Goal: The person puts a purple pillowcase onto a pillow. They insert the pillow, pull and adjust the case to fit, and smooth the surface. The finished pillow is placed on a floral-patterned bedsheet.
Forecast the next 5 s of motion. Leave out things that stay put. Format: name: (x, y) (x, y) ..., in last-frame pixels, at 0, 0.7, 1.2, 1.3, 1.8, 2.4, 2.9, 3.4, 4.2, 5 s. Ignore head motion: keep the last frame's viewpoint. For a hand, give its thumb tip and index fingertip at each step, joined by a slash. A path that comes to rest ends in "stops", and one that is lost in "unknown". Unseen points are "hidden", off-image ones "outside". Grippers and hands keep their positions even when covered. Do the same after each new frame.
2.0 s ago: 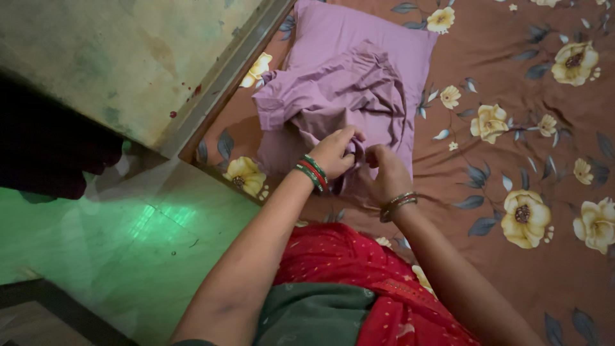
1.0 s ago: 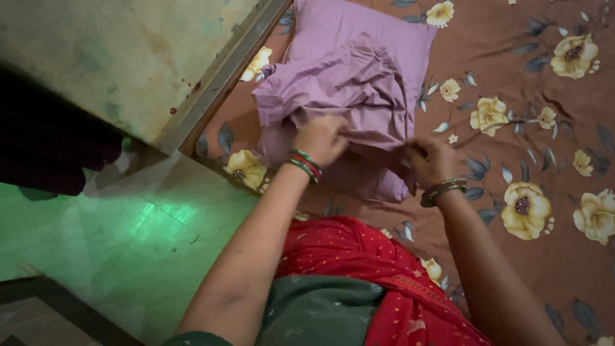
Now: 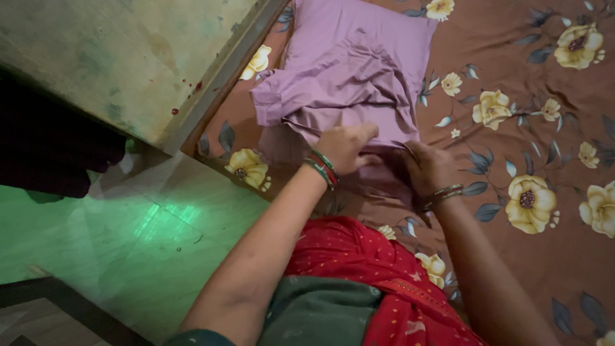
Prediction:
purple pillowcase: (344, 92) (344, 104) (350, 108) (351, 105) (356, 98) (346, 86) (371, 40) outside outside outside
purple pillow: (346, 91) (346, 91) (346, 91) (346, 91) (346, 91) (346, 91) (346, 91) (346, 91) (346, 91) (358, 61)
left hand: (375, 158)/(369, 138) (315, 121)/(317, 116) (280, 117)/(286, 106) (284, 117)/(287, 106) (288, 121)/(293, 113) (297, 105)/(297, 103) outside outside outside outside
right hand: (401, 151)/(404, 145) (443, 144)/(444, 134) (406, 177)/(422, 159) (423, 157)/(425, 141) (425, 145)/(420, 133) (397, 82)/(401, 64) (434, 27)/(431, 20) outside (469, 12)/(480, 13) (435, 40)/(437, 51)

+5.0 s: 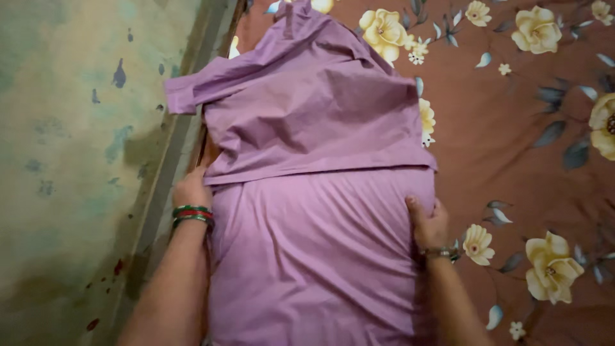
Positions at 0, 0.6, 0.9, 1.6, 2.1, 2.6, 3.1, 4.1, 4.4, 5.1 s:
purple pillowcase: (312, 106) (316, 105) (312, 102) (306, 101) (308, 103) (318, 111) (314, 119) (305, 119) (286, 123) (277, 150)
purple pillow: (319, 259) (322, 262) (327, 258) (329, 262) (331, 264) (326, 269) (313, 283) (313, 286) (293, 284) (309, 298)
left hand: (200, 182)/(204, 169) (330, 181)/(335, 159) (388, 166)/(385, 159) (398, 155)/(393, 154) (441, 150)/(439, 143) (375, 182)/(388, 175) (206, 162)/(216, 149) (216, 201)/(211, 198) (217, 212)/(214, 204) (198, 274)/(205, 271)
right hand: (411, 198)/(417, 195) (410, 211)/(426, 214) (413, 221)/(433, 215) (419, 221)/(440, 206) (394, 212)/(418, 182) (400, 197)/(419, 173) (402, 206)/(414, 195) (233, 228)/(240, 228) (258, 237)/(261, 239) (255, 247)/(263, 251)

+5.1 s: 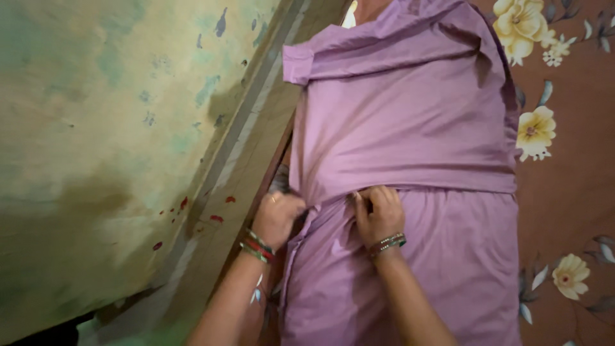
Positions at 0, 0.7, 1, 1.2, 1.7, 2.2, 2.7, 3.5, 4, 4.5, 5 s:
purple pillowcase: (404, 106) (398, 97) (410, 105) (424, 100) (554, 83) (397, 139) (378, 122) (315, 156) (315, 156) (315, 156) (375, 123)
purple pillow: (399, 255) (402, 226) (408, 210) (420, 221) (593, 328) outside (338, 296) (300, 316) (287, 289) (300, 302) (315, 230)
left hand: (297, 206)/(304, 205) (346, 187)/(349, 182) (360, 204)/(361, 200) (376, 210)/(358, 183) (486, 236)/(429, 173) (254, 116)/(248, 90) (198, 116)/(190, 114) (293, 257)/(252, 220) (285, 255)/(275, 244) (302, 276)/(295, 268) (310, 186)/(298, 151)
right hand: (356, 195)/(364, 200) (471, 179)/(471, 173) (487, 221)/(490, 209) (505, 183)/(521, 171) outside (262, 219)/(266, 121) (263, 219)/(280, 162) (304, 337)/(315, 270) (329, 283)/(331, 275) (333, 338)/(336, 335) (481, 144)/(493, 135)

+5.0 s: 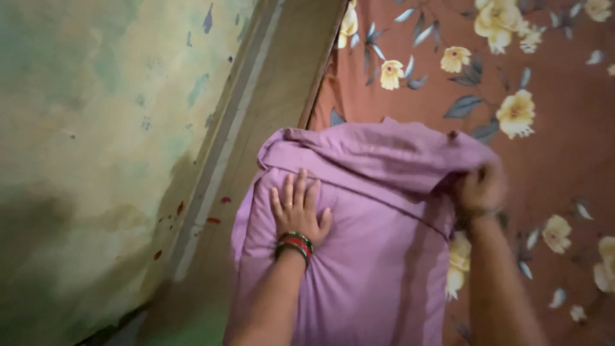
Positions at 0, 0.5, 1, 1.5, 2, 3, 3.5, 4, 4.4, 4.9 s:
purple pillowcase: (389, 161) (379, 105) (388, 131) (389, 176) (375, 166) (362, 160) (326, 209) (339, 226) (357, 274) hidden
purple pillow: (344, 259) (348, 238) (350, 255) (347, 297) (343, 272) (343, 272) (343, 272) (343, 272) outside outside
left hand: (327, 213)/(313, 181) (327, 214)/(315, 183) (325, 212)/(313, 184) (333, 222)/(330, 197) (246, 177)/(254, 169) (246, 213)/(247, 213) (226, 279)/(225, 266) (231, 285)/(227, 276) (233, 312)/(230, 293) outside
right hand: (473, 165)/(482, 157) (366, 151)/(370, 121) (431, 213)/(429, 206) (393, 249)/(398, 244) (396, 245)/(401, 244) (364, 244)/(367, 244) (395, 285)/(391, 271) (446, 273)/(450, 268) (467, 334)/(464, 316) outside

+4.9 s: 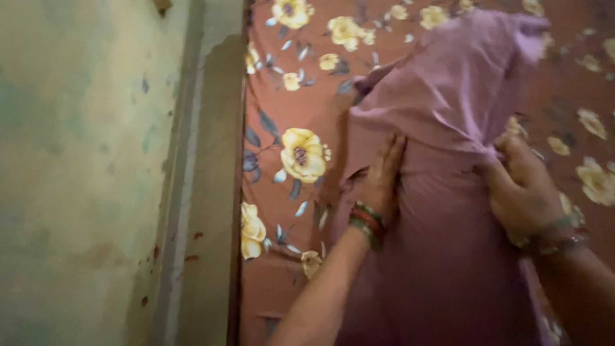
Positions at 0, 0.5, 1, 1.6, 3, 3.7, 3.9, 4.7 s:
purple pillowcase: (442, 101) (371, 112) (347, 112) (333, 105) (328, 113) (332, 120) (328, 118) (312, 107)
purple pillow: (437, 226) (345, 221) (309, 179) (309, 158) (314, 181) (314, 181) (317, 180) (336, 218)
left hand: (382, 177)/(392, 140) (312, 148)/(295, 122) (279, 145)/(278, 131) (295, 141)/(289, 140) (283, 156)/(283, 150) (242, 147)/(242, 148) (241, 155)/(241, 157) (310, 183)/(313, 169)
right hand: (491, 159)/(485, 159) (340, 143)/(339, 128) (366, 157)/(382, 137) (370, 59)/(374, 57) (386, 172)/(389, 161) (384, 209)/(386, 192) (389, 192)/(383, 191) (353, 167)/(356, 148)

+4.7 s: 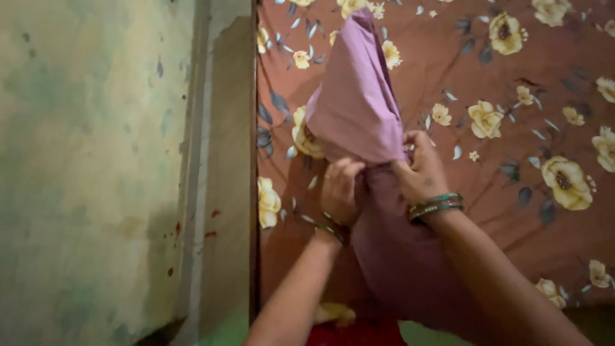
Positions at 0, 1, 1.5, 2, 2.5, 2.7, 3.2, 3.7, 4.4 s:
purple pillowcase: (357, 106) (384, 160) (359, 158) (345, 181) (357, 205) (353, 201) (358, 230) (339, 218) (320, 206)
purple pillow: (399, 207) (468, 280) (418, 285) (419, 308) (429, 287) (418, 280) (422, 308) (401, 291) (371, 273)
left hand: (357, 177)/(360, 164) (420, 225)/(412, 225) (391, 210)/(394, 202) (392, 261)/(387, 251) (373, 250)/(373, 242) (372, 263)/(371, 253) (382, 296)/(373, 291) (386, 281)/(373, 266) (363, 267)/(357, 256)
right hand: (396, 160)/(398, 143) (420, 225)/(425, 196) (391, 244)/(401, 224) (396, 264)/(396, 239) (396, 242)/(395, 227) (383, 235)/(380, 232) (404, 282)/(408, 280) (395, 229)/(399, 221) (383, 217)/(403, 214)

